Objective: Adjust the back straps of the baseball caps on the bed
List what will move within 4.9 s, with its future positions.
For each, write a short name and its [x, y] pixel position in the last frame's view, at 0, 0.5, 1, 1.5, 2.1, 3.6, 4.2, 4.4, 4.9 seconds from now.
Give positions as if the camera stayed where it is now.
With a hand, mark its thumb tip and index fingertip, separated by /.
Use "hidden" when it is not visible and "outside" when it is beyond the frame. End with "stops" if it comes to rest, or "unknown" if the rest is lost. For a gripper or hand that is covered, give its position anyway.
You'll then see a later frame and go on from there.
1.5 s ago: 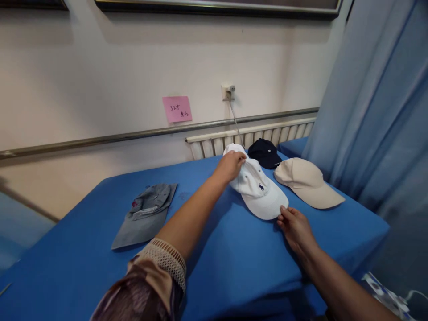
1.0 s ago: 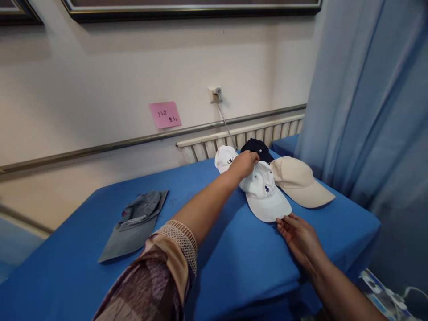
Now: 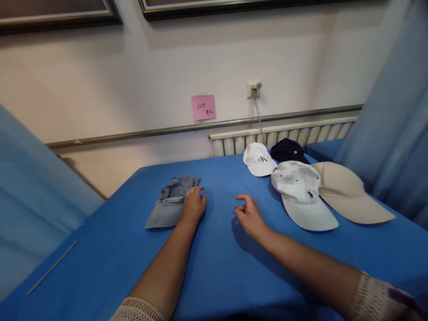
gray "Always" baseball cap: [172, 201] [169, 202] [212, 200] [208, 196] [226, 193] [226, 197] stops
left hand: [205, 195]/[205, 188] [191, 197]/[191, 195] [202, 189]/[200, 184] [222, 204]/[224, 207] [201, 195]/[208, 192] [241, 217]/[241, 205] [220, 192]/[216, 192] [208, 185]/[205, 186] [234, 196]/[230, 201]
right hand: [239, 211]/[238, 200] [235, 218]/[231, 210] [237, 204]/[239, 197] [239, 201]/[240, 195] [251, 192]/[248, 192] [242, 194]/[242, 194] [243, 191]/[243, 193] [243, 191]/[243, 191] [239, 194]/[243, 197]

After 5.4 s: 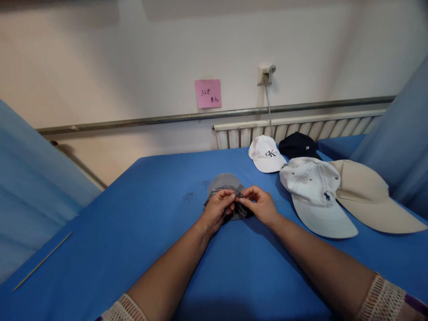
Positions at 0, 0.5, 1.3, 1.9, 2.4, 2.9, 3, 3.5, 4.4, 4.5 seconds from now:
left hand: [237, 195]/[234, 196] [235, 195]/[231, 200] [237, 200]/[236, 195] [237, 198]/[236, 198] [238, 199]/[236, 196] [238, 200]/[235, 198] [238, 200]/[234, 198] [240, 200]/[236, 199] [243, 208]/[242, 196] [237, 198]/[240, 193]
right hand: [239, 199]/[244, 197] [243, 195]/[246, 190] [241, 199]/[241, 192] [239, 202]/[240, 195] [239, 202]/[240, 195] [239, 206]/[239, 199] [238, 207]/[239, 200] [236, 207]/[240, 201] [242, 198]/[242, 199] [242, 196]/[243, 198]

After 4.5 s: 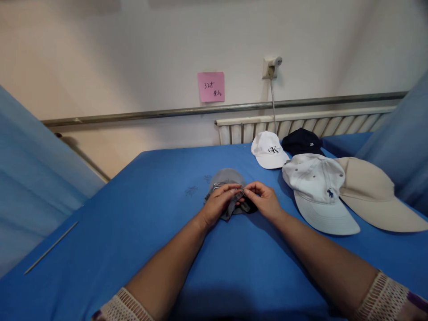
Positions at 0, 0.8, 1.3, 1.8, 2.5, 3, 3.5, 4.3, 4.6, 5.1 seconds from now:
left hand: [238, 192]/[242, 187] [244, 202]/[244, 193] [241, 200]/[241, 192] [239, 191]/[235, 186] [237, 189]/[236, 186] [237, 191]/[234, 192] [235, 188]/[233, 188] [234, 189]/[232, 188] [235, 190]/[233, 190] [236, 193]/[235, 195]
right hand: [244, 191]/[245, 192] [243, 194]/[246, 198] [251, 189]/[252, 193] [243, 194]/[241, 192] [241, 197]/[240, 192] stops

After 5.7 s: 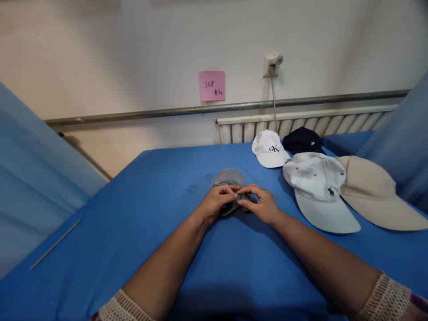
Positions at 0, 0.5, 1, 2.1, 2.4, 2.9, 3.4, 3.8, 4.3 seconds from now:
left hand: [239, 197]/[234, 200] [238, 192]/[236, 194] [240, 192]/[236, 196] [240, 193]/[236, 195] [244, 201]/[242, 192] [243, 199]/[240, 195] [243, 201]/[247, 193] [243, 202]/[244, 195] [242, 202]/[243, 198]
right hand: [239, 201]/[238, 195] [240, 198]/[239, 191] [239, 200]/[240, 192] [243, 195]/[245, 198] [243, 193]/[247, 196] [247, 190]/[251, 194] [244, 195]/[242, 196] [244, 193]/[248, 199] [245, 189]/[249, 195]

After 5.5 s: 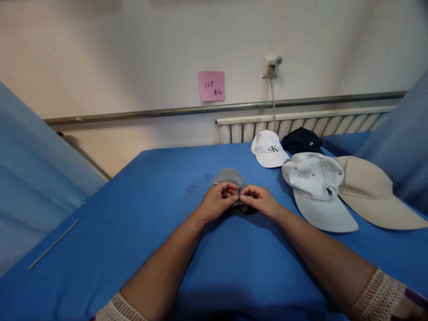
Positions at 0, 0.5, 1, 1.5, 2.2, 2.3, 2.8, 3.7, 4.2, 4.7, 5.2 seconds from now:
gray "Always" baseball cap: [231, 192] [231, 192] [231, 197] [233, 202] [233, 205] [233, 205] [233, 205] [232, 206] [223, 222] [242, 215] [246, 214]
left hand: [241, 198]/[239, 192] [237, 197]/[236, 188] [235, 193]/[233, 189] [226, 197]/[226, 196] [227, 216]/[222, 211] [227, 219]/[221, 211] [221, 216]/[221, 215] [218, 192]/[221, 188] [222, 183]/[234, 180] [229, 179]/[237, 176] [232, 178]/[235, 174]
right hand: [240, 198]/[242, 200] [240, 206]/[242, 204] [240, 208]/[243, 208] [243, 190]/[244, 198] [241, 194]/[242, 202] [240, 195]/[243, 202] [240, 197]/[242, 203] [248, 186]/[247, 188] [252, 179]/[250, 178] [249, 181]/[248, 184] [256, 180]/[256, 176]

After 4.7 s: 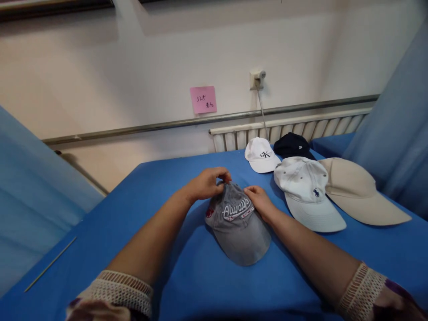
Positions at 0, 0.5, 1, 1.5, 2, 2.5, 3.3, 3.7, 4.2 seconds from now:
gray "Always" baseball cap: [237, 222] [241, 221] [243, 220] [249, 225] [244, 221] stops
left hand: [222, 188]/[230, 184] [226, 187]/[228, 183] [227, 192]/[226, 191] [231, 213]/[235, 211] [211, 185]/[210, 186] [224, 199]/[223, 200] [218, 191]/[217, 191] [229, 210]/[221, 211] [222, 213]/[223, 212]
right hand: [243, 188]/[243, 191] [250, 187]/[250, 183] [242, 191]/[242, 186] [242, 193]/[242, 194] [244, 190]/[248, 193] stops

